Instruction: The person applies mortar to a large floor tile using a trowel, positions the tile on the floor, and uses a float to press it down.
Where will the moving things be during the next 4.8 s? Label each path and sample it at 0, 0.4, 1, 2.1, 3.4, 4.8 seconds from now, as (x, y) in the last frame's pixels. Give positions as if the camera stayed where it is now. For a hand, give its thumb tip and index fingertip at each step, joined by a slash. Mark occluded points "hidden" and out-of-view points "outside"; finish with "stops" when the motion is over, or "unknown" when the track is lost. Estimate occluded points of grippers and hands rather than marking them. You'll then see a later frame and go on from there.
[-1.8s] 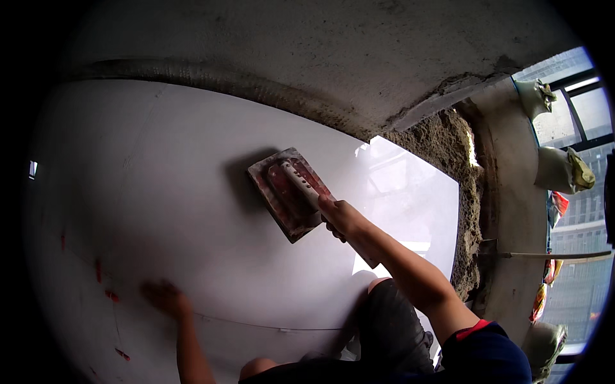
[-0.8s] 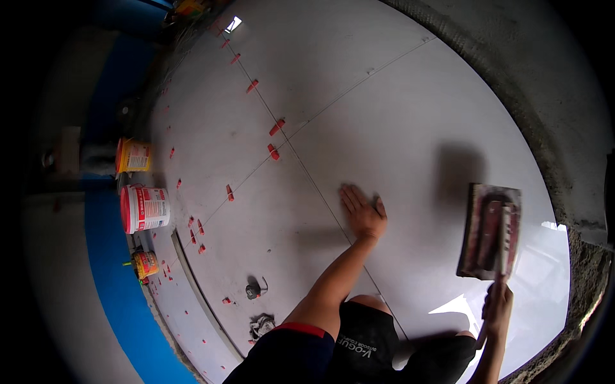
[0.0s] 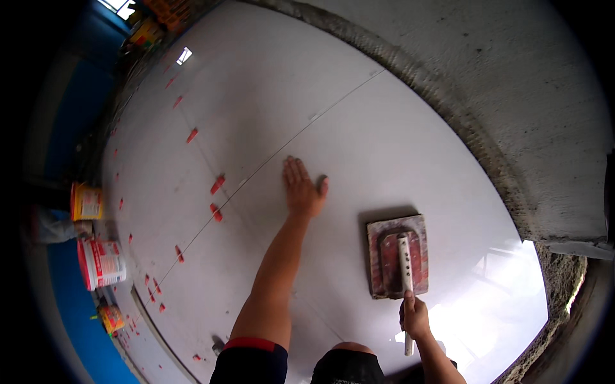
red rubber tile float with white handle: (399, 256) (443, 178) (406, 136) (385, 156) (392, 146) (424, 224)
left hand: (325, 181)/(298, 163) (323, 168)/(296, 147) (327, 168)/(300, 146) (322, 168)/(295, 146) (325, 170)/(301, 145) (320, 156)/(299, 137)
right hand: (411, 289)/(405, 311) (452, 225)/(443, 243) (425, 152)/(428, 177) (401, 149)/(413, 157) (414, 171)/(417, 194) (441, 249)/(434, 265)

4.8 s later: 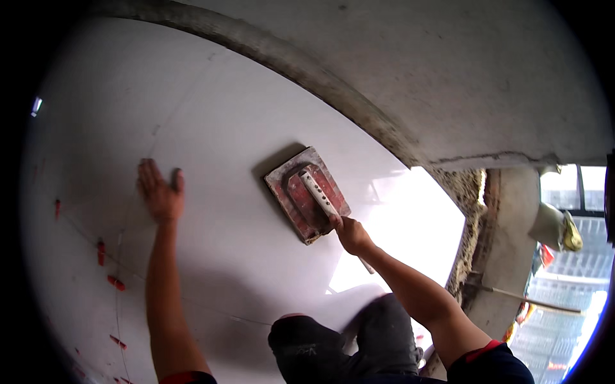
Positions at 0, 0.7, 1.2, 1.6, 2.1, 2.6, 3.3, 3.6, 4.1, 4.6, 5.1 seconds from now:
red rubber tile float with white handle: (309, 195) (341, 239) (396, 255) (370, 291) (353, 289) (335, 288) (255, 296) (259, 245) (253, 257) (230, 284) (310, 282)
left hand: (179, 170)/(152, 158) (256, 233)/(231, 214) (286, 294)/(264, 284) (284, 297)/(263, 287) (288, 310)/(262, 299) (294, 320)/(263, 308) (296, 321)/(264, 313) (305, 313)/(273, 303) (296, 322)/(263, 314) (295, 319)/(263, 311) (292, 318)/(261, 310)
right hand: (338, 213)/(337, 227) (354, 242)/(355, 258) (415, 286)/(407, 293) (407, 309)/(404, 313) (380, 299)/(382, 303) (363, 303)/(366, 298) (296, 285)/(305, 288) (288, 261)/(296, 248) (319, 285)/(318, 286) (255, 280)/(269, 286) (334, 287)/(346, 291)

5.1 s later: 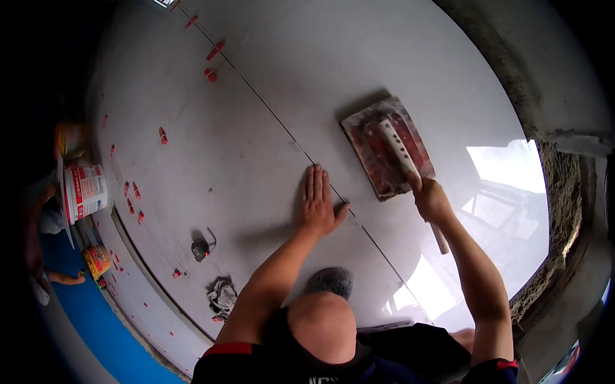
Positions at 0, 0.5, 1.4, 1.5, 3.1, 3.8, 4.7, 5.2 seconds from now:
red rubber tile float with white handle: (390, 149) (436, 211) (496, 261) (466, 251) (473, 269) (473, 271) (534, 218) (540, 247)
left hand: (344, 200)/(319, 170) (337, 196)/(316, 165) (390, 265)/(385, 263) (396, 281)/(397, 278) (410, 231)/(435, 192) (422, 240)/(434, 200) (421, 234)/(425, 203) (421, 234)/(430, 207)
right hand: (412, 165)/(421, 190) (453, 240)/(450, 250) (485, 294)/(468, 299) (468, 277)/(452, 286) (458, 294)/(441, 294) (450, 296)/(435, 297) (534, 237)/(520, 248) (540, 264)/(527, 271)

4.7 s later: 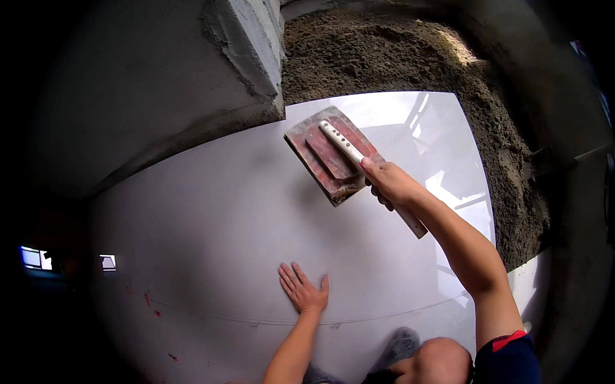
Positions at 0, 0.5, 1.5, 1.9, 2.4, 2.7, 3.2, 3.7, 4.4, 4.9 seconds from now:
red rubber tile float with white handle: (335, 156) (409, 132) (448, 123) (451, 185) (455, 230) (451, 257) (395, 257) (367, 262) (342, 258) (353, 244)
left hand: (324, 277)/(291, 263) (323, 278)/(292, 263) (316, 279)/(289, 264) (318, 277)/(294, 262) (308, 281)/(290, 265) (318, 282)/(302, 265) (317, 282)/(295, 263) (299, 281)/(278, 264) (283, 320)/(284, 319) (252, 308)/(225, 303)
right hand: (365, 158)/(374, 184) (436, 136)/(437, 162) (469, 133)/(466, 159) (472, 195)/(466, 221) (476, 253)/(465, 278) (455, 280)/(448, 298) (416, 281)/(421, 300) (393, 279)/(407, 290) (376, 275)/(386, 290) (396, 294)/(404, 300)

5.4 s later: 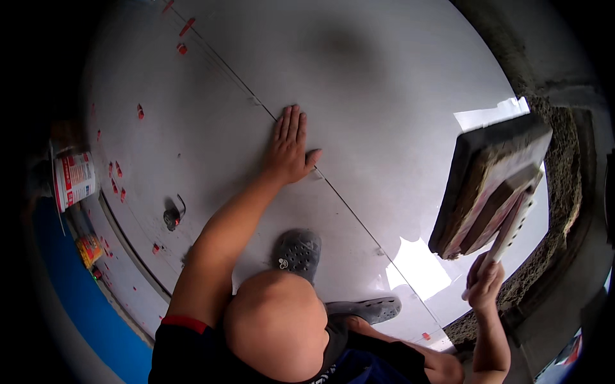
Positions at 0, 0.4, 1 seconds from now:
red rubber tile float with white handle: (493, 190) (388, 153) (379, 120)
right hand: (494, 263)/(477, 275) (415, 188)/(417, 213) (403, 150)/(410, 174)

